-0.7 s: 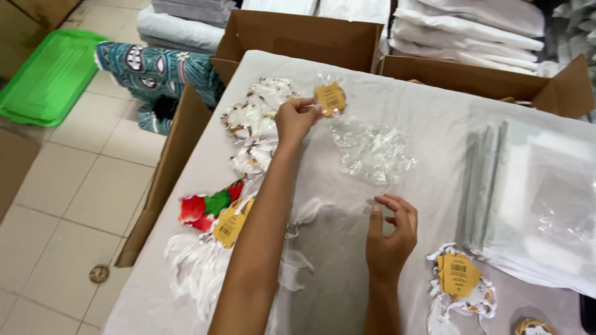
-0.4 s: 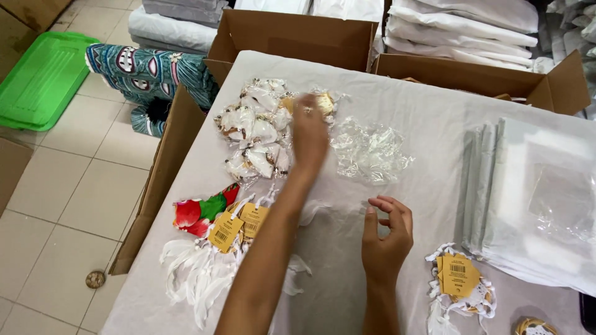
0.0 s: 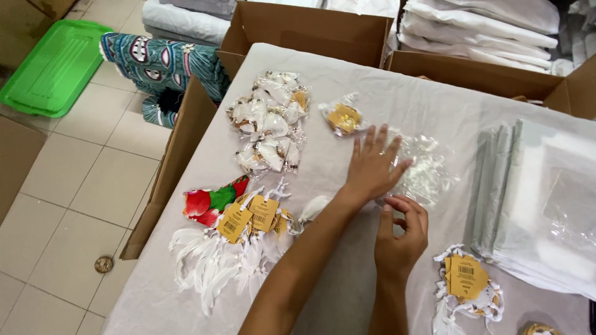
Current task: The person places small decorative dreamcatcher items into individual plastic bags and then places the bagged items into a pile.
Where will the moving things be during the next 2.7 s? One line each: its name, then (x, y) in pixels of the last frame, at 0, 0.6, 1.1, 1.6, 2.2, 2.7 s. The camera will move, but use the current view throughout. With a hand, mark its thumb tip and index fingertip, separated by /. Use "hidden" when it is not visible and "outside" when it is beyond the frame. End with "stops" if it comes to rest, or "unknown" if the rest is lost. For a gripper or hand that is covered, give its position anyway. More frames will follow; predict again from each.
pile of bagged white dreamcatchers: (270, 121) (271, 108) stops
white feather dreamcatcher with yellow tag: (233, 227) (233, 227) (233, 227) (234, 235) (243, 259) (329, 230)
left hand: (409, 160)/(399, 134) (302, 155)/(291, 99) (283, 168)/(274, 120) (257, 242)/(234, 217) (253, 239)/(258, 216) (330, 215)/(325, 191)
right hand: (390, 208)/(387, 199) (388, 205)/(382, 198) (385, 207)/(380, 200) (374, 211)/(371, 207) (364, 212)/(367, 200) (347, 219)/(347, 219)

